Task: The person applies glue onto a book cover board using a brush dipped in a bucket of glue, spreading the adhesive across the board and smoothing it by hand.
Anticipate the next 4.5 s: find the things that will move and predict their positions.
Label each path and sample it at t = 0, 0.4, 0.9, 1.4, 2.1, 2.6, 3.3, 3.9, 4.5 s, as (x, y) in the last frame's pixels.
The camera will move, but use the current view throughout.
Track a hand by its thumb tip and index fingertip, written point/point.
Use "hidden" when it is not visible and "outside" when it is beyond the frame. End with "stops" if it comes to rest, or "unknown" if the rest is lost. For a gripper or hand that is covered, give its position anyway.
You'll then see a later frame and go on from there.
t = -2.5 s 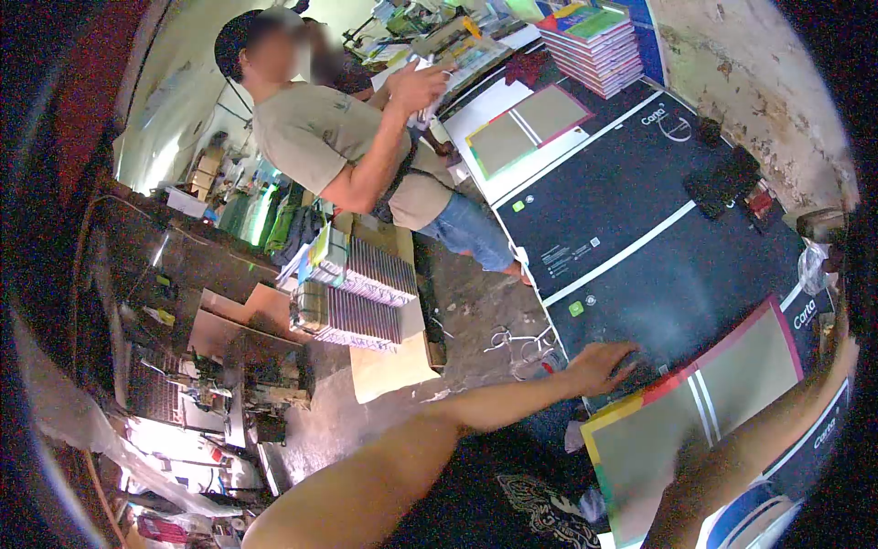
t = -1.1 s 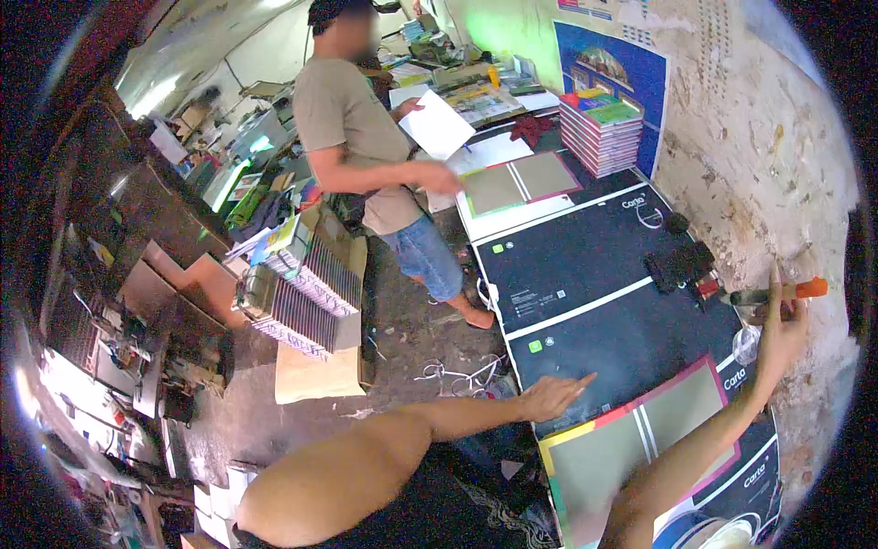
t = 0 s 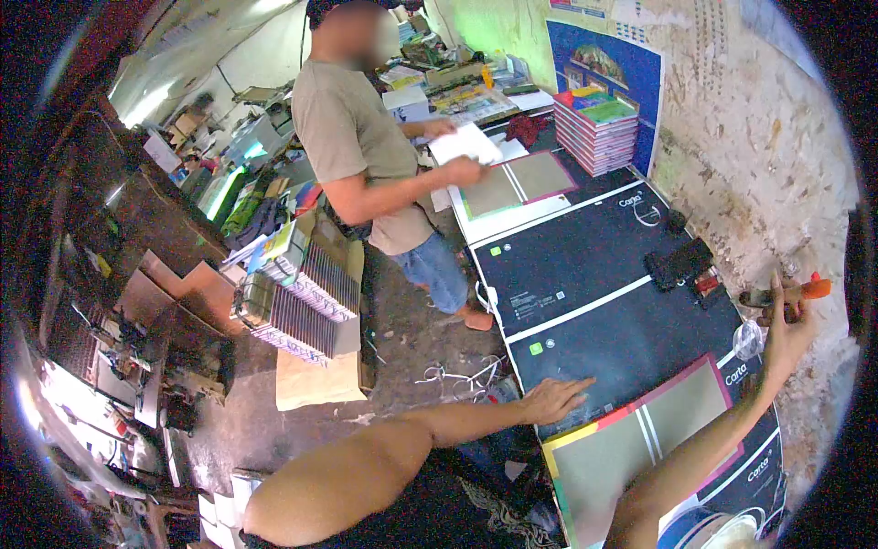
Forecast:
wide brush with orange-tipped handle: (783, 295) (816, 316) hidden hidden hidden hidden hidden (749, 422) (708, 477)
left hand: (582, 400)/(592, 379) (582, 400)/(586, 384) (579, 404)/(583, 397) (582, 407)/(586, 394) (580, 408)/(582, 396) (579, 404)/(582, 391) (575, 379)/(585, 376) (621, 434)/(629, 439) (616, 430)/(623, 437)
right hand: (783, 282)/(788, 284) (818, 305)/(817, 298) unknown

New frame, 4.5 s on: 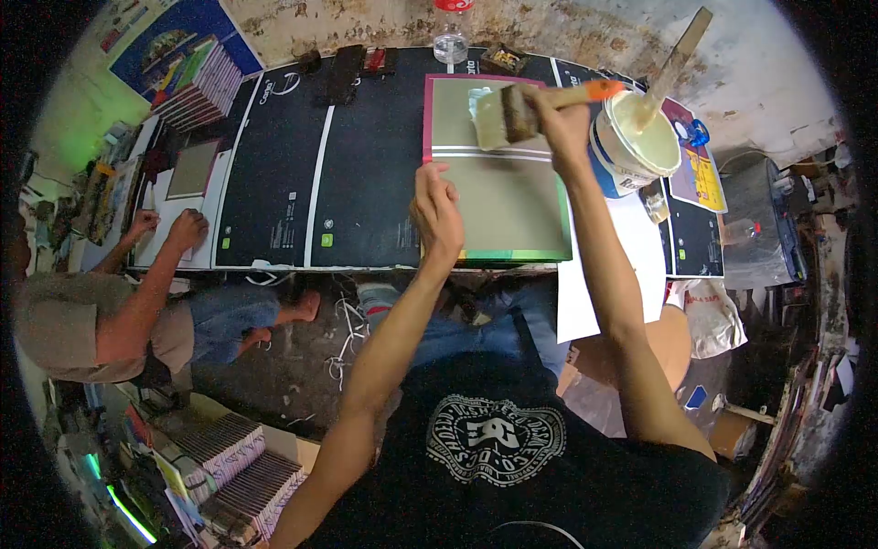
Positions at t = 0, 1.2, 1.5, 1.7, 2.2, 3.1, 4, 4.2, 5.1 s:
wide brush with orange-tipped handle: (540, 104) (531, 180) (636, 214) (572, 190) (592, 144) (562, 41) (485, 37) (465, 60) (489, 52)
left hand: (434, 171)/(448, 171) (418, 173)/(440, 174) (422, 172)/(443, 175) (424, 173)/(443, 177) (428, 171)/(447, 177) (435, 174)/(460, 183) stops
right hand: (535, 90)/(537, 95) (524, 176)/(532, 177) (616, 208)/(622, 208) (557, 185)/(564, 181) (573, 134)/(579, 129) (553, 57)/(559, 53) (491, 47)/(487, 40) (468, 76)/(458, 68) (488, 54)/(485, 43)

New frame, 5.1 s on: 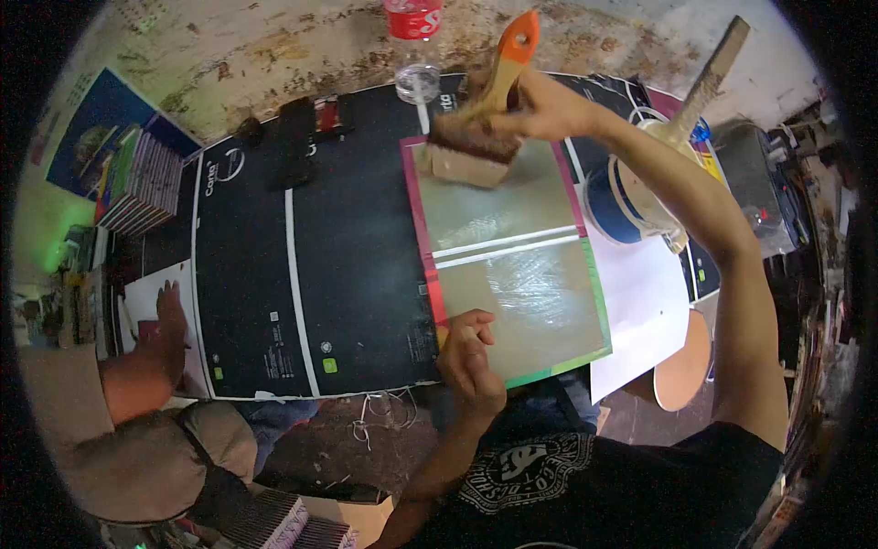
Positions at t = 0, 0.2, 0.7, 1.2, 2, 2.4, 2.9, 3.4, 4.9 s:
wide brush with orange-tipped handle: (488, 107) (566, 76) (595, 122) (664, 225) (584, 271) (657, 330) (648, 290) (591, 144) (429, 189)
left hand: (463, 337)/(490, 319) (462, 336)/(488, 319) (467, 326)/(484, 318) (472, 318)/(484, 312) (439, 341)/(462, 316) (445, 336)/(465, 315) (457, 332)/(468, 314) (455, 331)/(468, 315) (470, 78)/(454, 123)
right hand: (489, 113)/(478, 92) (553, 88)/(555, 78) (580, 129)/(587, 117) (637, 226)/(646, 212) (573, 278)/(584, 264) (648, 328)/(654, 324) (638, 290)/(648, 279) (582, 160)/(581, 140) (447, 211)/(421, 185)

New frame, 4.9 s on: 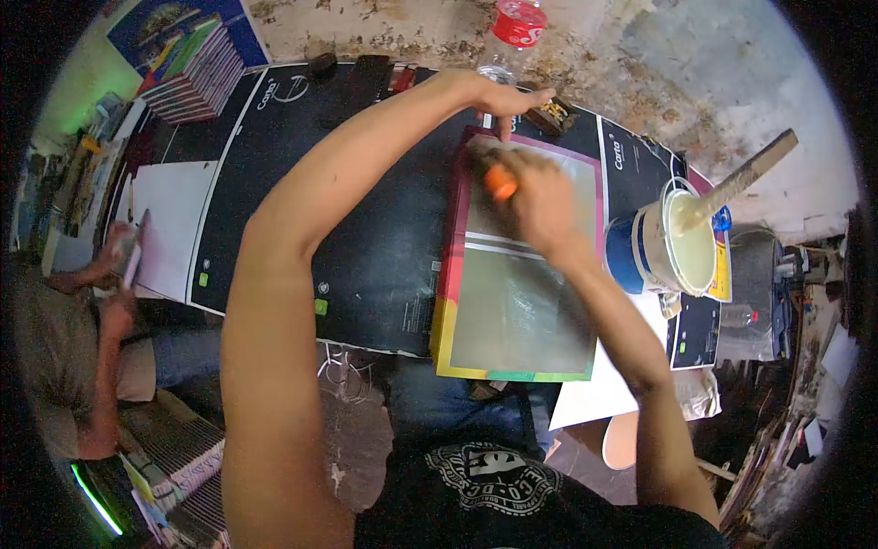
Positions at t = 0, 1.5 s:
wide brush with orange-tipped handle: (492, 172) (493, 420)
left hand: (555, 96)/(521, 129) (557, 123)/(507, 133)
right hand: (500, 196)/(487, 165) (502, 411)/(479, 389)

